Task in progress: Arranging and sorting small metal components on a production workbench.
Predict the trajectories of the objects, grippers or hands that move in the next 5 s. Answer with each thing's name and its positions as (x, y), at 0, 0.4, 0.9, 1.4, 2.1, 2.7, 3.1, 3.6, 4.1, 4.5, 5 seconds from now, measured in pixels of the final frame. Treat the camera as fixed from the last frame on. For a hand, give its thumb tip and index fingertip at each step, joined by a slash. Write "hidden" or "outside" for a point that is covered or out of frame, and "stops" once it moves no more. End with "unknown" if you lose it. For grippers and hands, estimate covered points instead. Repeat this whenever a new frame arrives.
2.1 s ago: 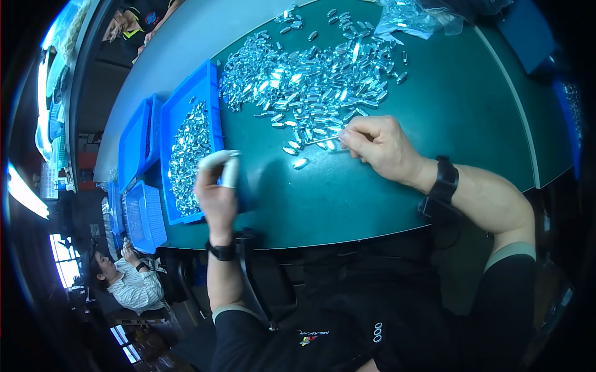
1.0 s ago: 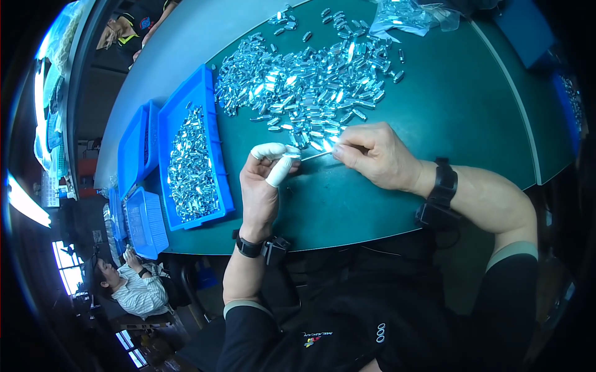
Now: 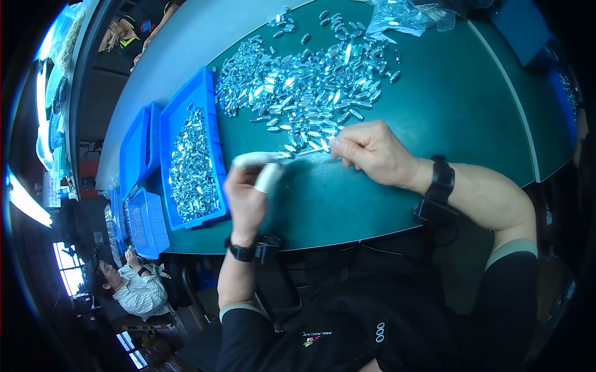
thin metal rod tool: (315, 152) (314, 151) (313, 156) (314, 159) (325, 152) (320, 151) (321, 156) (321, 156) (322, 157) (322, 151) (412, 39)
small oval metal shell: (284, 155) (284, 155) (279, 163) (290, 160) (307, 160) (218, 168) hidden hidden hidden hidden hidden
left hand: (272, 166)/(267, 159) (267, 161)/(258, 149) (280, 168)/(274, 159) (287, 159)/(288, 148) (312, 163)/(308, 152) (222, 174)/(214, 167) (211, 199)/(192, 181) (187, 143)/(170, 136) (208, 139)/(204, 130) (235, 139)/(229, 121) (293, 159)/(287, 148)
right hand: (332, 147)/(337, 163) (330, 141)/(335, 158) (329, 148)/(335, 160) (332, 152)/(337, 161) (336, 142)/(339, 157) (337, 138)/(342, 158) (336, 142)/(343, 160) (336, 142)/(342, 160) (335, 147)/(346, 161) (339, 142)/(342, 152) (423, 39)/(422, 43)

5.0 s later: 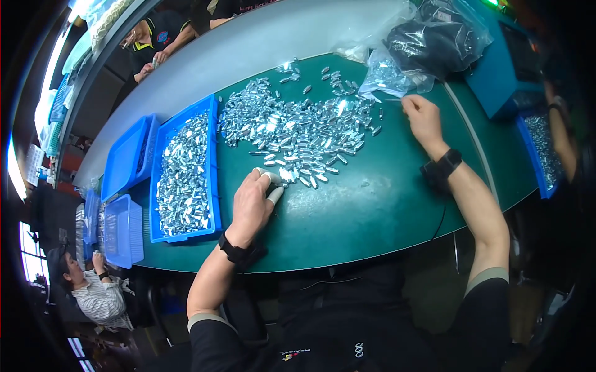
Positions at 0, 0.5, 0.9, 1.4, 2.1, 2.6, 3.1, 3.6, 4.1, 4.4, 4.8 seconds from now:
thin metal rod tool: (394, 100) (370, 105) hidden hidden hidden hidden hidden (297, 176) (296, 179) (306, 183) (309, 183)
small oval metal shell: (282, 185) (280, 184) (280, 181) (281, 184) (280, 182) (281, 179) (269, 167) (287, 177) (286, 179) (295, 184) (296, 186)
left hand: (281, 192)/(278, 182) (278, 188)/(273, 187) (279, 185)/(275, 184) (279, 186)/(275, 185) (280, 188)/(275, 186) (279, 184)/(275, 184) (267, 170)/(266, 172) (283, 184)/(283, 177) (284, 188)/(283, 179) (292, 190)/(291, 181) (293, 191)/(292, 183)
right hand: (403, 99)/(402, 103) (378, 112)/(381, 112) (338, 127)/(341, 130) (362, 81)/(367, 81) (367, 94)/(372, 94) (353, 128)/(355, 128) (330, 126)/(336, 127) (306, 174)/(307, 174) (308, 177)/(309, 176) (314, 182)/(309, 181) (317, 176)/(322, 187)

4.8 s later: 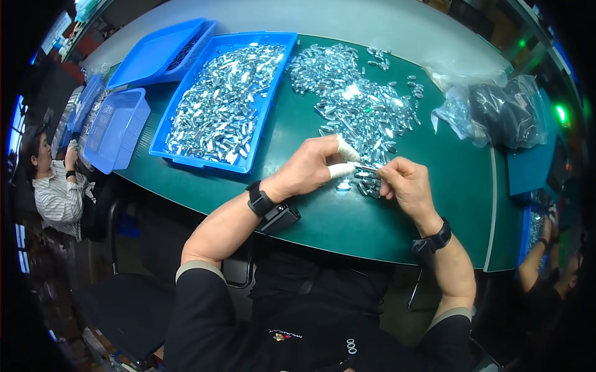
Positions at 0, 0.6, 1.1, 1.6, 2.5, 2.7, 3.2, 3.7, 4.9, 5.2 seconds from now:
thin metal rod tool: (367, 168) (369, 162) (355, 168) (349, 177) (345, 190) (343, 195) (353, 175) (347, 178) (354, 177) (356, 173)
small oval metal shell: (355, 165) (297, 118) hidden hidden hidden hidden hidden hidden hidden hidden
small oval metal shell: hidden hidden (316, 156) (317, 168) (340, 188) (337, 193) hidden hidden hidden hidden
left hand: (353, 168)/(355, 160) (292, 126)/(292, 114) (307, 165)/(323, 148) (314, 175)/(318, 164) (335, 194)/(340, 186) (331, 198)/(335, 190) (299, 154)/(308, 141) (308, 173)/(316, 164) (312, 175)/(317, 165) (269, 131)/(275, 115)
right hand: (380, 166)/(377, 178) (384, 165)/(381, 177) (372, 173)/(369, 179) (366, 184)/(367, 187) (358, 190)/(361, 203) (355, 193)/(359, 208) (372, 179)/(371, 197) (365, 182)/(368, 197) (364, 184)/(365, 202) (373, 176)/(372, 197)

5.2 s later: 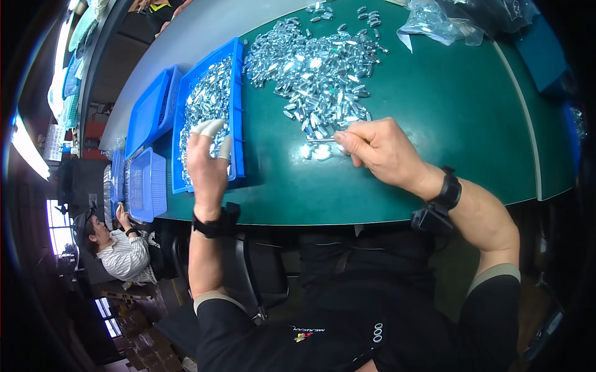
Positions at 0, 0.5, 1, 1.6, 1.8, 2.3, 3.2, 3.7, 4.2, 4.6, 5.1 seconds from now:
thin metal rod tool: (321, 140) (322, 149) (325, 152) (321, 138) (320, 141) (324, 150) (324, 134) (325, 142) (325, 151) (324, 155) (320, 145)
small oval metal shell: (305, 152) (304, 152) (309, 159) (259, 137) hidden hidden hidden hidden hidden hidden hidden
small oval metal shell: hidden hidden hidden hidden hidden hidden hidden (321, 155) (308, 154) (316, 156) hidden
left hand: (237, 138)/(231, 124) (298, 161)/(296, 152) (309, 165)/(306, 155) (256, 147)/(252, 138) (256, 143)/(252, 129) (308, 161)/(306, 151) (299, 161)/(300, 145) (306, 163)/(309, 149) (305, 162)/(303, 152) (314, 164)/(312, 154) (266, 148)/(261, 138)
right hand: (338, 135)/(354, 156) (337, 142)/(351, 155) (336, 147)/(345, 157) (338, 137)/(350, 157) (338, 138)/(352, 156) (339, 144)/(348, 152) (341, 129)/(354, 149) (340, 136)/(354, 148) (339, 144)/(355, 152) (332, 152)/(346, 167) (336, 138)/(351, 157)

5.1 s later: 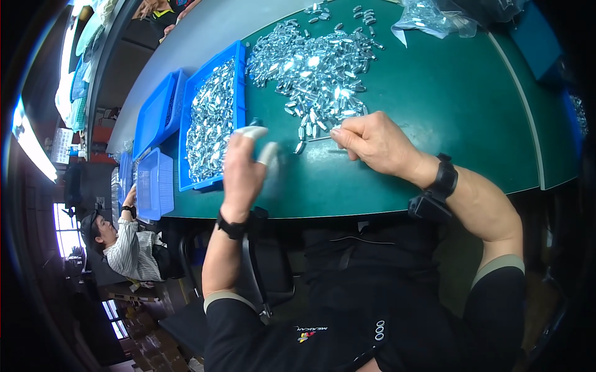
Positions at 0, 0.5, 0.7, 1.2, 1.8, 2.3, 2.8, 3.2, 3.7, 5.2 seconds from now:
thin metal rod tool: (319, 139) (320, 144) (322, 150) (321, 128) (321, 131) (323, 123) (322, 128) (318, 138) (321, 142) (322, 133)
small oval metal shell: (299, 148) (307, 150) (315, 153) (223, 126) hidden hidden hidden hidden hidden hidden
small oval metal shell: hidden hidden hidden hidden (278, 108) (245, 124) hidden hidden hidden hidden
small oval metal shell: hidden hidden hidden (301, 133) (301, 133) (301, 133) (301, 133) (302, 142) (309, 146) hidden
left hand: (269, 144)/(264, 134) (302, 159)/(300, 150) (313, 159)/(310, 149) (226, 135)/(221, 125) (275, 115)/(276, 105) (246, 135)/(244, 124) (286, 145)/(286, 129) (296, 149)/(295, 140) (308, 155)/(304, 146) (267, 126)/(267, 117)
right hand: (333, 131)/(349, 149) (332, 138)/(346, 150) (329, 144)/(344, 159) (334, 121)/(345, 142) (335, 123)/(347, 142) (337, 120)/(348, 137) (336, 122)/(347, 139) (334, 130)/(347, 143) (332, 135)/(344, 149) (337, 128)/(348, 147)

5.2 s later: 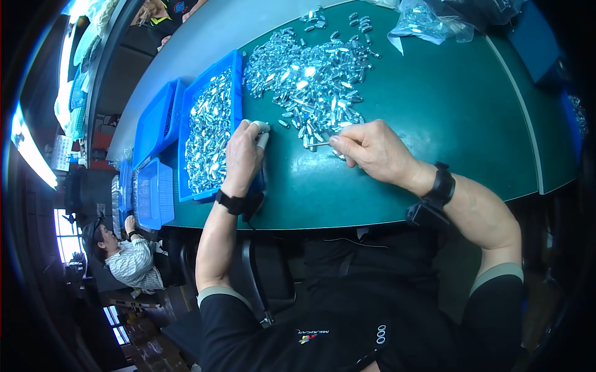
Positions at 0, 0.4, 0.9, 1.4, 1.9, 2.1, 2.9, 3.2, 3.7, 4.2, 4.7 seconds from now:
thin metal rod tool: (319, 144) (316, 145) (317, 147) (322, 138) (330, 144) (330, 146) (334, 131) (332, 134) (329, 139) (326, 144) (325, 144)
small oval metal shell: (283, 124) (283, 124) (283, 123) (306, 142) (313, 147) (315, 150) hidden hidden hidden hidden hidden
left hand: (264, 136)/(264, 126) (216, 139)/(212, 128) (284, 133)/(281, 122) (313, 149)/(311, 138) (317, 155)/(316, 143) (321, 156)/(320, 143) (234, 163)/(225, 155) (307, 152)/(309, 145) (312, 144)/(309, 145) (313, 153)/(306, 144) (312, 152)/(309, 142)
right hand: (333, 139)/(345, 157) (332, 137)/(345, 155) (331, 142)/(344, 159) (337, 137)/(342, 149) (343, 142)/(347, 146) (342, 143)/(345, 147) (350, 129)/(355, 147) (362, 113)/(364, 130) (368, 119)/(372, 137) (344, 138)/(350, 152) (341, 139)/(346, 154)

